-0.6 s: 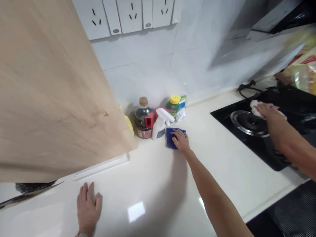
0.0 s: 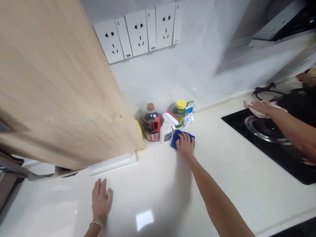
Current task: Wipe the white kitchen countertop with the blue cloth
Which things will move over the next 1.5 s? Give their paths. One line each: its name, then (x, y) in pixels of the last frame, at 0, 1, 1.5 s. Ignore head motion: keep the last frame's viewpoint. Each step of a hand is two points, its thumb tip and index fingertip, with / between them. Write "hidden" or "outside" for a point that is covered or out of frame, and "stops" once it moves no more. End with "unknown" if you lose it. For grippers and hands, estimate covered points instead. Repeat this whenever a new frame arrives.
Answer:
blue cloth: (183, 140) (153, 154) (153, 190)
right hand: (178, 140)/(179, 135) (149, 154)/(147, 149) (149, 194)/(148, 181)

